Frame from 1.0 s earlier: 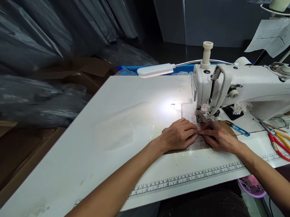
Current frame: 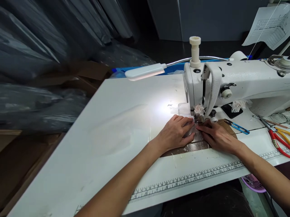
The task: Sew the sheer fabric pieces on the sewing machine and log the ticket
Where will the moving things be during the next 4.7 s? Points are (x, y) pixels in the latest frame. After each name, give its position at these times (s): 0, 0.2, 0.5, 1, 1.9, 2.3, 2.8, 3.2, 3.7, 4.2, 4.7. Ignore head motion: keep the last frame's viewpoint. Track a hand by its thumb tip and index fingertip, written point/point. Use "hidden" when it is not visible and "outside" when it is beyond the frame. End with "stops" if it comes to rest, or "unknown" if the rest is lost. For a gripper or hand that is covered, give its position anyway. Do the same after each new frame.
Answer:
sheer white fabric piece: (193, 125) (191, 122) (191, 123) (192, 125) (193, 124) (192, 121) (189, 117) (187, 114) (186, 113) (185, 111) (182, 109)
left hand: (194, 132)/(194, 125) (191, 126)/(191, 122) (193, 136)/(196, 136) (194, 137)/(194, 138) (196, 138)/(197, 138) (194, 141)/(197, 138) (191, 138)/(196, 131) (192, 136)/(196, 128) (193, 135)/(195, 124) (193, 134)/(193, 125) (194, 131)/(192, 120)
right hand: (203, 132)/(195, 128) (209, 126)/(200, 123) (208, 126)/(201, 123) (205, 127)/(199, 126) (204, 132)/(195, 129) (203, 132)/(195, 129) (202, 131)/(195, 127) (202, 131)/(195, 127) (206, 126)/(203, 127) unknown

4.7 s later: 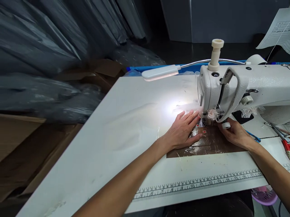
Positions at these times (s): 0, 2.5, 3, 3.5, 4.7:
sheer white fabric piece: (191, 111) (193, 116) (194, 118) (191, 125) (188, 135)
blue thread snips: (253, 136) hidden hidden (240, 135) (200, 123)
left hand: (202, 134)/(200, 123) (188, 116)/(187, 109) (192, 120)/(194, 110) (193, 121)/(194, 110) (199, 128)/(201, 117)

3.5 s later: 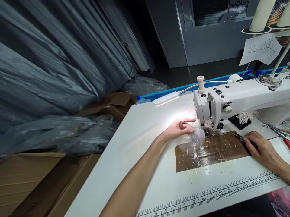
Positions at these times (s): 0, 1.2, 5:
sheer white fabric piece: (195, 136) (193, 145) (143, 145)
blue thread snips: (240, 138) (203, 133) hidden
left hand: (195, 132)/(196, 123) (201, 137)/(203, 127) (126, 141)/(129, 140)
right hand: (242, 138)/(241, 142) (204, 133)/(207, 139) unknown

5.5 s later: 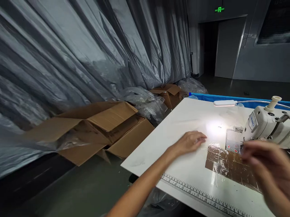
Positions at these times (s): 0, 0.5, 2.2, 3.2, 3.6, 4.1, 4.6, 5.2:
sheer white fabric piece: hidden (237, 166) (238, 149) (236, 161) (232, 161) stops
left hand: (204, 142)/(206, 141) (236, 158)/(228, 154) unknown
right hand: (239, 165)/(232, 146) (247, 186)/(238, 173) (251, 162)/(253, 167) (237, 159)/(235, 159) (245, 167)/(236, 157) (248, 165)/(238, 157) (247, 166)/(238, 158) (249, 165)/(240, 158)

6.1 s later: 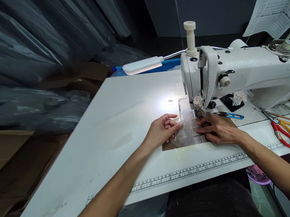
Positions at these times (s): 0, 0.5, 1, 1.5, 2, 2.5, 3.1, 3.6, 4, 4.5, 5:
sheer white fabric piece: (189, 128) (189, 128) (188, 129) (194, 130) (193, 128) (192, 128) (193, 127) (193, 126) (193, 127) (194, 125) (193, 122)
left hand: (183, 124)/(178, 118) (185, 125)/(178, 119) (183, 123)/(178, 119) (195, 125)/(196, 121) (194, 124)/(195, 115) (194, 123)/(195, 115) (194, 124)/(196, 115) (194, 125)/(197, 115) (194, 125)/(197, 115) (194, 131)/(197, 127) (194, 130)/(197, 123)
right hand: (205, 133)/(196, 133) (207, 128)/(196, 128) (205, 132)/(196, 133) (205, 132)/(196, 132) (203, 129)/(195, 126) (204, 128)/(194, 126) (203, 129)/(195, 127) (204, 129)/(195, 128) (204, 129)/(195, 128) (204, 129)/(196, 129) (203, 127)/(194, 123)

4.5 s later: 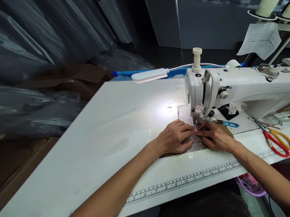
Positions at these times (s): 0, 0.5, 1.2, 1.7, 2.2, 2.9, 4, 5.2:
sheer white fabric piece: (192, 133) (191, 129) (191, 124) (190, 123) (190, 122) (190, 125) (188, 119) (184, 112)
left hand: (193, 138)/(196, 134) (192, 138)/(195, 130) (193, 129)/(192, 122) (193, 137)/(194, 138) (193, 132)/(194, 134) (195, 135)/(194, 138) (191, 139)/(196, 132) (193, 135)/(193, 125)
right hand: (202, 137)/(194, 136) (201, 134)/(193, 130) (203, 131)/(195, 127) (207, 124)/(203, 127) unknown

